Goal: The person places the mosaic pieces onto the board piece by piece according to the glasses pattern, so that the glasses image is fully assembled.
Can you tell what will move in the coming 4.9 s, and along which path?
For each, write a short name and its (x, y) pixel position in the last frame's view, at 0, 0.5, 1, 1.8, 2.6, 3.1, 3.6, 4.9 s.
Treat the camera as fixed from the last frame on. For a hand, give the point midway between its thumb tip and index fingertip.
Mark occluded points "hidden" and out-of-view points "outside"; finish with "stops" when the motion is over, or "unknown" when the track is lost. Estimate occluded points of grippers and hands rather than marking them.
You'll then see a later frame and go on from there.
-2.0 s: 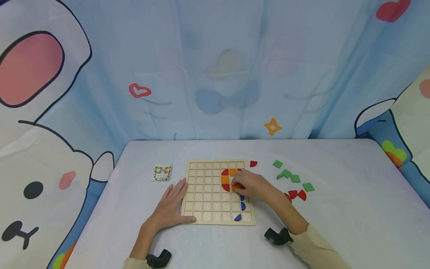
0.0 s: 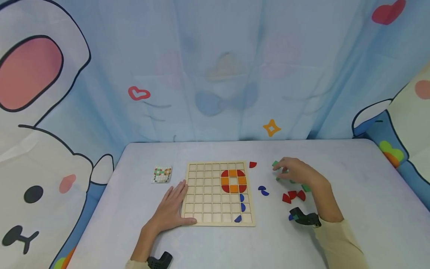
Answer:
green square tile: hidden (278, 178) (274, 180) (273, 178) (219, 177) (216, 181) stops
right hand: (285, 173) (285, 178) (282, 182) (281, 179) (230, 179) (226, 183) (228, 182) (261, 164)

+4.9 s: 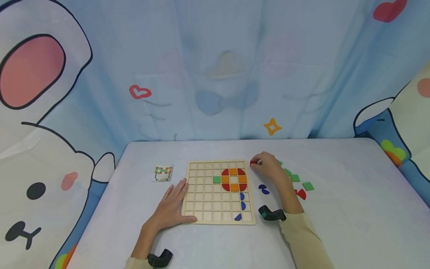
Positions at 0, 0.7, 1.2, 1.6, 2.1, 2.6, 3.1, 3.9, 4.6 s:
red quarter-circle tile: (253, 163) (253, 164) (254, 164) (254, 165) (249, 161) (218, 170) (209, 173) stops
right hand: (262, 163) (262, 164) (263, 165) (262, 167) (256, 163) (227, 173) (219, 174) (218, 175) (249, 180)

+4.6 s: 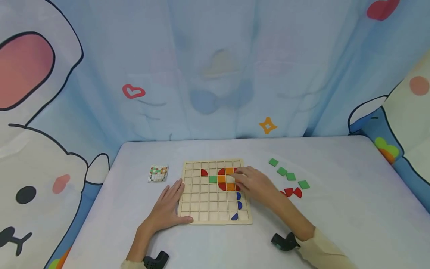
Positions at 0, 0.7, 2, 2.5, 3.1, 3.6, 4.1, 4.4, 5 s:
green square tile: (291, 176) (291, 176) (270, 165) (208, 175) (203, 180) stops
right hand: (245, 179) (297, 176) (280, 167) (220, 175) (216, 181) (216, 182) (221, 183) (256, 177) (295, 180)

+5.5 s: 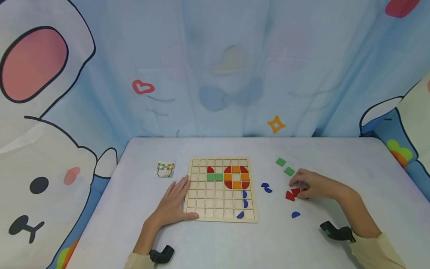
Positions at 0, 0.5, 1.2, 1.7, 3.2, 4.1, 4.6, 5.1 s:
red quarter-circle tile: (296, 192) (292, 186) (288, 174) (256, 174) (209, 186) stops
right hand: (301, 191) (300, 187) (296, 177) (265, 176) (220, 186) (223, 192) (253, 194) (279, 173)

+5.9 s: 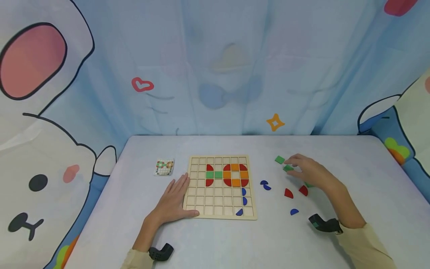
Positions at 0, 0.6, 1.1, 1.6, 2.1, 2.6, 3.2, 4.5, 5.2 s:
green square tile: (288, 168) (289, 169) (288, 169) (289, 169) (244, 163) (202, 179) (201, 183) stops
right hand: (295, 169) (296, 171) (296, 172) (296, 171) (254, 165) (214, 178) (213, 184) (283, 153) (288, 162)

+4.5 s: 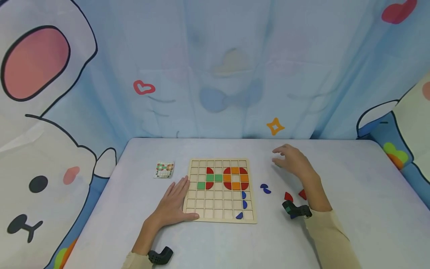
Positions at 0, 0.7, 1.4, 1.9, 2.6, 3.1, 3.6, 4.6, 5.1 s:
green square tile: hidden (278, 162) (278, 163) (263, 153) (203, 169) stops
right hand: (282, 157) (288, 165) (288, 167) (271, 156) (213, 171) (213, 172) (214, 173) (277, 191) (303, 188)

